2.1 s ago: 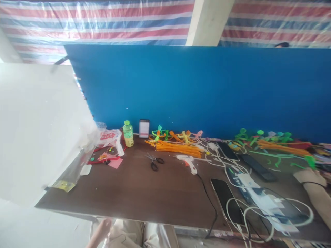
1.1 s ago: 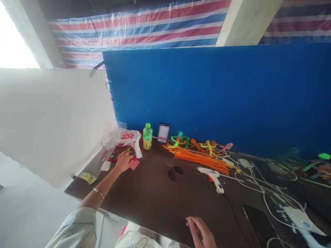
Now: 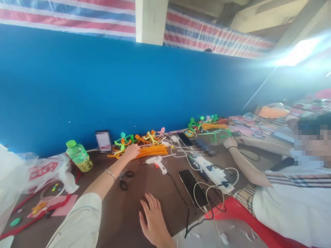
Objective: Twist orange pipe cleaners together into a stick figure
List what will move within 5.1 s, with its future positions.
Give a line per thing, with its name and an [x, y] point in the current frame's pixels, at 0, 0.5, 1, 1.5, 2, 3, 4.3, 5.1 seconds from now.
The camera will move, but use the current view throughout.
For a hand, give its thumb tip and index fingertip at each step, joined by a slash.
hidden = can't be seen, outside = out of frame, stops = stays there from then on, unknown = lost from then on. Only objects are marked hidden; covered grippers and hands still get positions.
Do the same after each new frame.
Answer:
pair of orange pipe cleaners: hidden [138, 139] [134, 128] [124, 130] [114, 178] [113, 178] [114, 178] [116, 175]
left hand: [139, 152]/[140, 152] [138, 140]/[139, 141] [133, 131]/[136, 133] [124, 137]/[129, 140] [107, 189]/[114, 188] [107, 187]/[111, 191] [110, 185]/[115, 183] [108, 184]/[112, 180]
right hand: [143, 212]/[141, 201] [143, 212]/[140, 202] [143, 213]/[141, 203] [143, 212]/[140, 202] [117, 180]/[119, 172] [111, 181]/[112, 179] [113, 180]/[116, 174] [124, 175]/[123, 172]

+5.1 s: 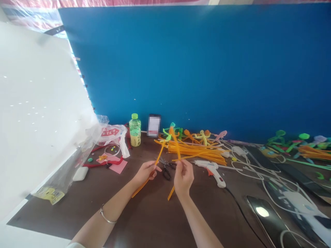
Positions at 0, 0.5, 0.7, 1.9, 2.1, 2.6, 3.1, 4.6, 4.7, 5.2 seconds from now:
pair of orange pipe cleaners: [167, 161] [158, 164] [158, 164] [158, 164] [158, 165] [154, 161] [156, 163] [158, 165] [158, 166] [160, 175]
left hand: [157, 165]/[159, 164] [157, 164]/[158, 170] [157, 164]/[157, 169] [157, 166]/[158, 162] [157, 165]/[158, 163] [153, 161]/[153, 159] [154, 163]/[154, 160] [156, 166]/[156, 164] [156, 167]/[157, 165] [160, 176]/[161, 174]
right hand: [177, 164]/[176, 161] [162, 167]/[160, 167] [162, 168]/[159, 168] [161, 167]/[160, 168] [160, 167]/[159, 168] [162, 168]/[162, 162] [163, 164]/[163, 163] [162, 165]/[162, 166] [161, 166]/[161, 166] [161, 169]/[161, 168]

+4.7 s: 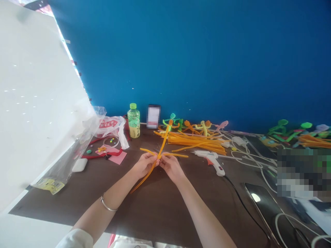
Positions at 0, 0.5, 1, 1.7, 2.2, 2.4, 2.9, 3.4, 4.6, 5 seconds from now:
pair of orange pipe cleaners: [158, 156] [161, 164] [160, 157] [158, 161] [158, 160] [159, 159] [158, 158] [157, 156] [161, 154] [160, 156]
left hand: [157, 157]/[157, 155] [161, 166]/[161, 164] [158, 158]/[157, 156] [157, 161]/[158, 159] [157, 159]/[153, 147] [156, 159]/[157, 149] [157, 161]/[157, 153] [159, 158]/[157, 159] [156, 165]/[159, 157] [153, 160]/[161, 151]
right hand: [162, 156]/[162, 156] [162, 159]/[162, 158] [164, 158]/[161, 153] [158, 162]/[153, 157] [159, 161]/[157, 158] [161, 160]/[158, 158] [160, 159]/[158, 159] [160, 159]/[158, 161] [165, 156]/[162, 156] [162, 157]/[159, 156]

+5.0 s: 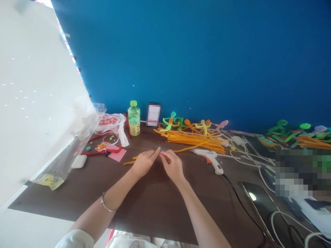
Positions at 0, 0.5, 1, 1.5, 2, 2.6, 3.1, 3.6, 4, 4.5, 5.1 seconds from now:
pair of orange pipe cleaners: [159, 154] [158, 154] [157, 151] [162, 152] [163, 154] [150, 148] [150, 148] [149, 148] [151, 148] [158, 153] [159, 153]
left hand: [153, 158]/[160, 149] [155, 156]/[158, 156] [155, 152]/[156, 155] [159, 154]/[158, 158] [159, 157]/[161, 161] [151, 146]/[149, 148] [149, 145]/[151, 145] [148, 146]/[149, 145] [149, 146]/[153, 145] [158, 155]/[161, 152] [158, 155]/[162, 153]
right hand: [162, 155]/[158, 154] [163, 155]/[161, 152] [168, 153]/[166, 150] [171, 149]/[168, 145] [177, 147]/[174, 147] [152, 159]/[150, 161] [151, 161]/[151, 165] [151, 166]/[152, 171] [157, 157]/[156, 159] [161, 156]/[158, 155] [162, 156]/[160, 156]

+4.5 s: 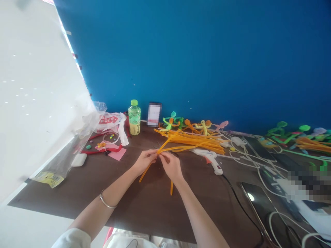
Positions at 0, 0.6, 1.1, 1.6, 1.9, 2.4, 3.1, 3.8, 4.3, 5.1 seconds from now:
left hand: [159, 154]/[161, 151] [158, 155]/[162, 153] [156, 151]/[156, 154] [157, 151]/[156, 153] [159, 153]/[158, 154] [153, 149]/[156, 150] [155, 150]/[158, 147] [156, 152]/[156, 150] [155, 150]/[157, 151] [156, 152]/[156, 150]
right hand: [161, 156]/[158, 154] [162, 156]/[160, 156] [162, 155]/[160, 154] [164, 155]/[164, 153] [162, 154]/[161, 153] [161, 156]/[159, 157] [164, 152]/[164, 151] [164, 153]/[165, 152] [165, 152]/[166, 153] [161, 154]/[164, 154]

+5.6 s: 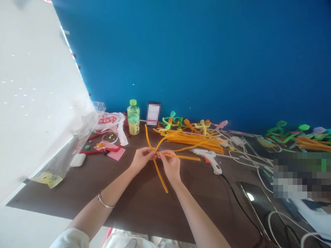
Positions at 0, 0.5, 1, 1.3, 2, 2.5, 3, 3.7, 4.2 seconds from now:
left hand: [156, 152]/[156, 151] [154, 150]/[154, 152] [154, 151]/[153, 154] [156, 154]/[154, 157] [159, 159]/[157, 163] [157, 156]/[155, 160] [156, 155]/[154, 160] [156, 157]/[154, 163] [153, 148]/[158, 153]
right hand: [161, 152]/[162, 153] [161, 154]/[160, 153] [161, 156]/[157, 154] [161, 156]/[156, 155] [161, 155]/[160, 157] [161, 156]/[160, 156] [159, 156]/[159, 158] [158, 158]/[158, 159] [153, 161]/[155, 158]

